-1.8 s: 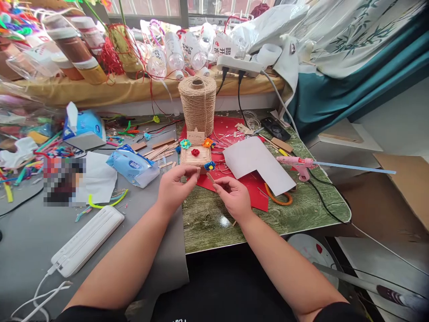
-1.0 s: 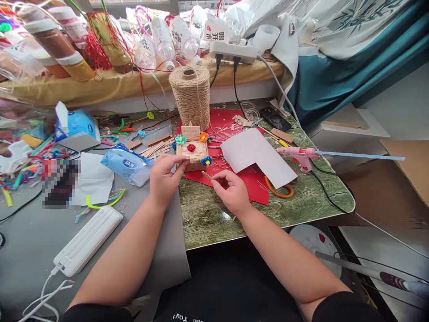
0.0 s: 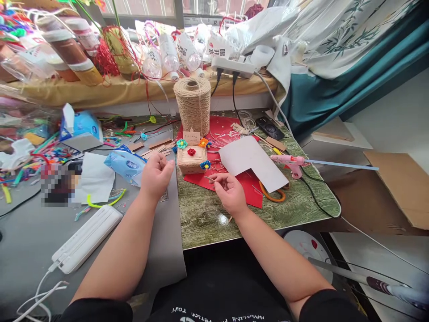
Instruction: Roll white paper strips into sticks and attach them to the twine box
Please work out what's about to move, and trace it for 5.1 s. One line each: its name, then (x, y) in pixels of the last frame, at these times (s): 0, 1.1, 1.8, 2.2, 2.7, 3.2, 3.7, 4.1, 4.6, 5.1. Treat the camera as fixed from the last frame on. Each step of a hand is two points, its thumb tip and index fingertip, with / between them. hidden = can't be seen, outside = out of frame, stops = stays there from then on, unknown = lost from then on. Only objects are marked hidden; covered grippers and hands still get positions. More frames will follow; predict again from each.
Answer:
twine-wrapped box with flowers: (192, 157) (207, 184) (204, 189) (204, 189) (201, 188) stops
short flat wooden stick: (212, 179) hidden hidden hidden hidden (197, 177) (196, 178) stops
left hand: (171, 161)/(169, 166) (194, 193)/(174, 193) (191, 183)/(175, 188) (194, 193)/(191, 177) (195, 202)/(194, 179) (194, 211)/(194, 180) (194, 211)/(193, 182) stops
right hand: (215, 183)/(216, 182) (233, 199)/(235, 199) (227, 194)/(229, 196) (234, 190)/(230, 178) (216, 182)/(213, 167) (197, 172)/(200, 165) (196, 174)/(199, 168) (196, 177)/(200, 170) (195, 175)/(198, 171) (193, 174)/(199, 169)

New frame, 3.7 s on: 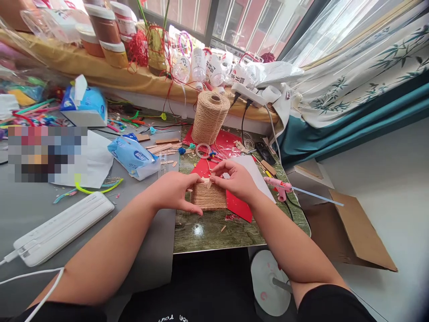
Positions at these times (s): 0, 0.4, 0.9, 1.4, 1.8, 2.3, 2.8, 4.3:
short flat wooden stick: (209, 183) (209, 187) (208, 186) (208, 185) (210, 185) (210, 185) (210, 185) (206, 193)
right hand: (211, 180)/(213, 175) (209, 182)/(212, 177) (208, 180)/(209, 177) (208, 179)/(212, 175) (210, 179)/(214, 175) (211, 180)/(213, 176) (209, 180)/(208, 178) (205, 201)/(206, 186)

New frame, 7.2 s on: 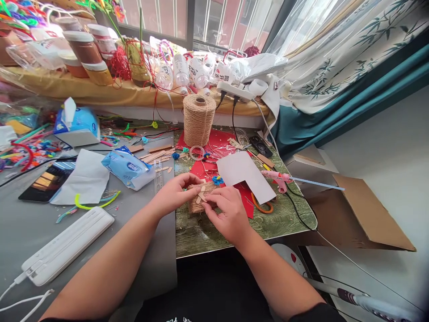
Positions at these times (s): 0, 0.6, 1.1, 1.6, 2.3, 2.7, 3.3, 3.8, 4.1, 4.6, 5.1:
left hand: (203, 190)/(202, 184) (201, 196)/(202, 182) (201, 198)/(201, 183) (201, 199)/(202, 184) (200, 197)/(198, 193) (200, 198)/(198, 193) (201, 199)/(199, 183) (201, 200)/(201, 185) (202, 201)/(202, 185) (203, 204)/(204, 185) (204, 194)/(203, 184)
right hand: (207, 205)/(204, 200) (208, 206)/(202, 198) (208, 200)/(203, 200) (214, 200)/(209, 202) (213, 201)/(208, 201) (210, 205)/(202, 201) (210, 202)/(202, 197) (207, 201)/(201, 200) (207, 204)/(202, 201) (209, 204)/(205, 206) (208, 215)/(201, 202)

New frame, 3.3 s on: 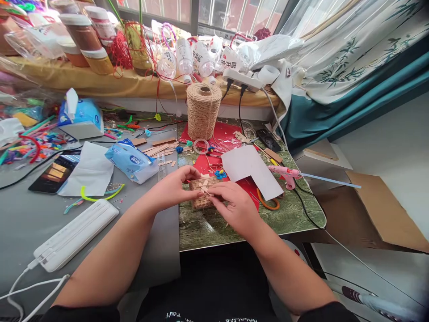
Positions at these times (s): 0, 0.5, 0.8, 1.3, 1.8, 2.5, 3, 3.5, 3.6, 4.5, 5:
twine-wrapped box with flowers: (204, 192) (202, 193) (203, 192) (204, 192) (207, 192) (211, 192) (214, 170) (206, 164) (206, 164) (204, 166) (203, 166)
left hand: (203, 194)/(201, 178) (204, 195)/(204, 179) (204, 196)/(205, 179) (206, 199)/(207, 179) (207, 189)/(206, 179) (201, 216)/(210, 177) (200, 188)/(214, 172) (198, 180)/(203, 162) (198, 178)/(199, 162) (182, 162)/(183, 163) (197, 187)/(186, 147)
right hand: (213, 197)/(205, 193) (210, 197)/(204, 195) (210, 199)/(205, 196) (212, 200)/(208, 201) (211, 211)/(204, 197) (220, 205)/(226, 189) (217, 185)/(224, 169) (206, 178)/(217, 160) (208, 178)/(218, 161) (217, 183)/(225, 163) (221, 182)/(226, 165)

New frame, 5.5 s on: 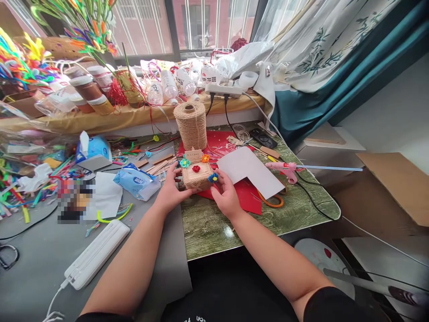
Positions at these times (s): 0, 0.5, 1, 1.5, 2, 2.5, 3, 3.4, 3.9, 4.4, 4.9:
left hand: (195, 190)/(179, 162) (200, 188)/(187, 171) (198, 187)/(189, 171) (198, 188)/(190, 172) (198, 189)/(191, 169) (201, 190)/(190, 173) (201, 190)/(191, 173) (202, 191)/(190, 174) (202, 192)/(190, 176) (201, 191)/(189, 176) (201, 187)/(183, 169)
right hand: (211, 187)/(215, 170) (207, 189)/(215, 171) (208, 189)/(215, 171) (208, 189)/(216, 170) (210, 186)/(214, 170) (207, 188)/(214, 172) (207, 188)/(215, 171) (207, 189)/(215, 172) (206, 190)/(216, 172) (207, 190)/(216, 171) (208, 189)/(216, 179)

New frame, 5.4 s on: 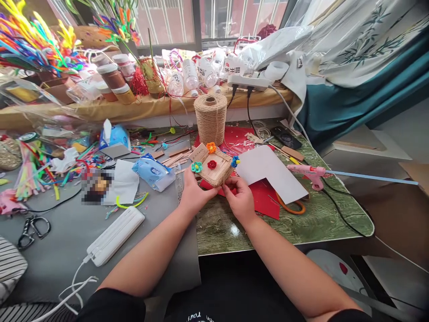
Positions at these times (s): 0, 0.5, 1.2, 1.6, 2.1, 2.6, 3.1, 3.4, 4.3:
thin pale wooden stick: hidden hidden (180, 161) (180, 161) (177, 151) (197, 167) (219, 182) (219, 187) (216, 181)
right hand: (224, 186)/(225, 183) (222, 187)/(224, 188) (224, 184)/(226, 182) (224, 186)/(225, 184) (224, 185)/(224, 181) (225, 186)/(223, 183) (224, 188)/(223, 187) (222, 193)/(221, 193) (218, 195)/(218, 193)

